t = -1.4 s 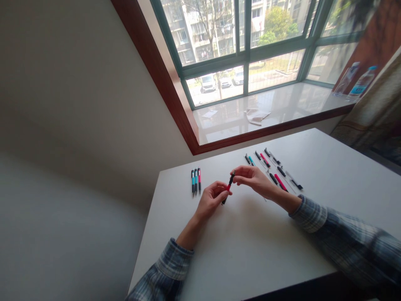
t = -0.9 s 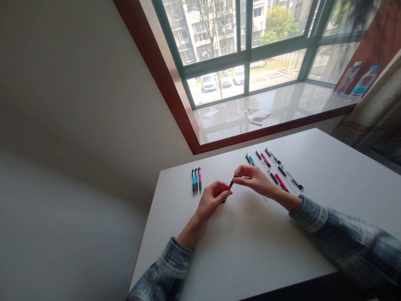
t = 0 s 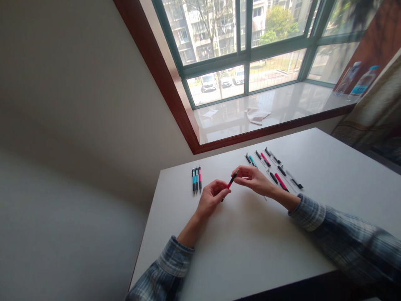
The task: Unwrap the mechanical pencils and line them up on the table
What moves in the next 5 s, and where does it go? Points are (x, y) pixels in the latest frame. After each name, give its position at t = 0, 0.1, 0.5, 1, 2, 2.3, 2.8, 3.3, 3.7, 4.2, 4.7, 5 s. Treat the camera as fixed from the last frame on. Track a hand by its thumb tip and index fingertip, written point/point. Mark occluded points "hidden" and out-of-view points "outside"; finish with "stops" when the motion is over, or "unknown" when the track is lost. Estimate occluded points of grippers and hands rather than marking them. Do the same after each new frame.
left hand: (232, 190)/(230, 190) (232, 190)/(230, 190) (233, 190)/(230, 190) (232, 189)/(230, 189) (232, 189)/(230, 189) (230, 188)/(229, 188) (230, 188)/(228, 188) (230, 189)/(227, 190) (228, 190)/(226, 190) (226, 191)/(227, 189) (228, 191)/(230, 194) (229, 194)/(230, 180)

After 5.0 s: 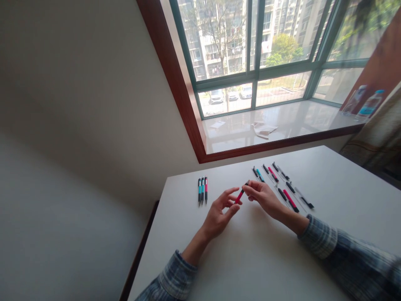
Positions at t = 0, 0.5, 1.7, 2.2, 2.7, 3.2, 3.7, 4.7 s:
pink mechanical pencil with black ends: (239, 196) (246, 200) (229, 198) (228, 189) (207, 189) (207, 191) (206, 191) (211, 182)
left hand: (241, 206)/(242, 193) (254, 229)/(254, 210) (213, 190)/(228, 195) (247, 228)/(235, 232) (246, 264)/(239, 256) (248, 258)/(244, 252) (251, 256)/(250, 251) (256, 245)/(255, 241)
right hand: (244, 188)/(248, 195) (245, 188)/(244, 195) (240, 203)/(241, 203) (232, 198)/(231, 193) (213, 194)/(210, 192) (211, 196)/(207, 193) (210, 196)/(207, 193) (255, 162)/(254, 160)

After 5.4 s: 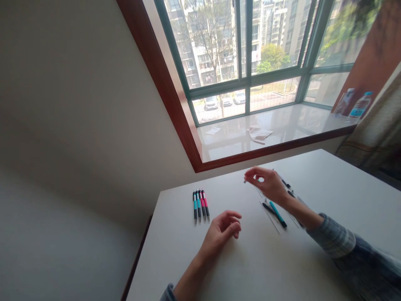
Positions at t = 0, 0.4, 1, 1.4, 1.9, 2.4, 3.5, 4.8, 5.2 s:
black pencil grip section: (254, 184) (254, 184) (255, 182) (255, 181) (252, 181) (242, 196) (238, 211) stops
small silver pencil tip: (244, 181) (236, 217) hidden hidden hidden (226, 213) (228, 215) stops
left hand: (242, 226)/(242, 222) (238, 220)/(241, 217) (241, 221)/(243, 220) (242, 222)/(243, 221) (243, 222)/(242, 224) (225, 213)/(224, 213) (230, 218)/(227, 215) stops
right hand: (246, 179)/(245, 179) (236, 217)/(236, 217) (256, 182)/(252, 179) (256, 181)/(253, 179) (256, 181)/(252, 177) (244, 197)/(240, 190) (240, 214)/(236, 209) (239, 218)/(237, 214) (240, 213)/(238, 213)

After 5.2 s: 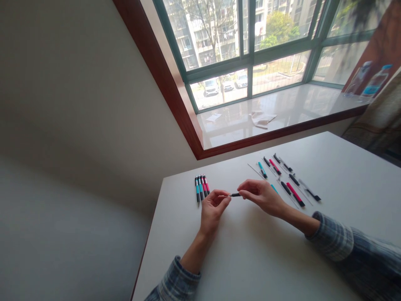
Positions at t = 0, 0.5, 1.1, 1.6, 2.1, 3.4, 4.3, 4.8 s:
left hand: (232, 198)/(228, 196) (233, 198)/(229, 195) (232, 198)/(228, 195) (232, 199)/(228, 195) (232, 198)/(227, 195) (232, 196)/(230, 197) (239, 203)/(238, 201) (240, 205)/(237, 201)
right hand: (239, 193)/(238, 193) (240, 194)/(236, 192) (239, 198)/(240, 199) (240, 197)/(241, 199) (239, 200)/(242, 198) (240, 199)/(245, 201) (264, 167)/(263, 168) (263, 170)/(260, 171)

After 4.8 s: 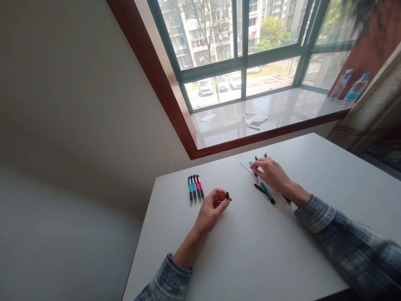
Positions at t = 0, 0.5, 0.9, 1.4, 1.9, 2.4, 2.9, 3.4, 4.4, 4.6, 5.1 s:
black pencil grip section: (227, 196) (227, 199) (227, 199) (229, 204) (229, 205) (215, 198) hidden hidden (218, 204) stops
teal pencil barrel with black end: (254, 168) (254, 168) (254, 168) (254, 168) (256, 173) (250, 178) (232, 201) (225, 202) (228, 198) stops
small silver pencil tip: hidden (229, 208) (229, 209) (230, 215) (230, 216) hidden hidden hidden hidden hidden hidden
left hand: (232, 201)/(229, 198) (231, 200)/(229, 193) (231, 201)/(230, 194) (234, 208)/(233, 202) (235, 209)/(234, 202) (221, 202)/(221, 202) (233, 197)/(229, 204) (227, 193)/(225, 202) (232, 197)/(235, 193) stops
right hand: (254, 168)/(251, 169) (254, 168)/(253, 168) (254, 166)/(253, 166) (249, 161)/(251, 160) (250, 165)/(251, 163) (238, 165)/(239, 167) (226, 185)/(225, 187) (232, 186)/(230, 186) stops

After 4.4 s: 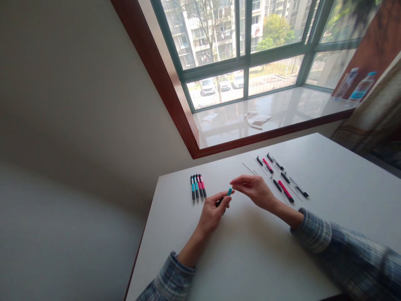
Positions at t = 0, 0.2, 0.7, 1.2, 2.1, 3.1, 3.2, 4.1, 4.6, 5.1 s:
teal pencil barrel with black end: (228, 198) (228, 198) (228, 199) (226, 201) (223, 204) (224, 205) (224, 205) (226, 206) (218, 204) (217, 203)
thin pencil refill tube: (249, 169) (249, 169) (249, 169) (249, 169) (247, 169) (247, 171) (248, 169) (244, 173) (235, 173) (231, 192)
left hand: (232, 197)/(235, 193) (232, 197)/(235, 193) (232, 197)/(235, 196) (230, 195)/(232, 193) (226, 195)/(226, 199) (227, 197)/(227, 201) (228, 197)/(227, 201) (230, 197)/(229, 202) (224, 193)/(222, 201) (230, 197)/(230, 198)
right hand: (233, 187)/(231, 185) (233, 187)/(232, 186) (232, 189)/(230, 187) (246, 174)/(240, 173) (251, 170)/(250, 173) (253, 169)/(248, 170) (252, 169)/(248, 170) (249, 171)/(247, 175) (235, 170)/(236, 174) (232, 189)/(235, 194)

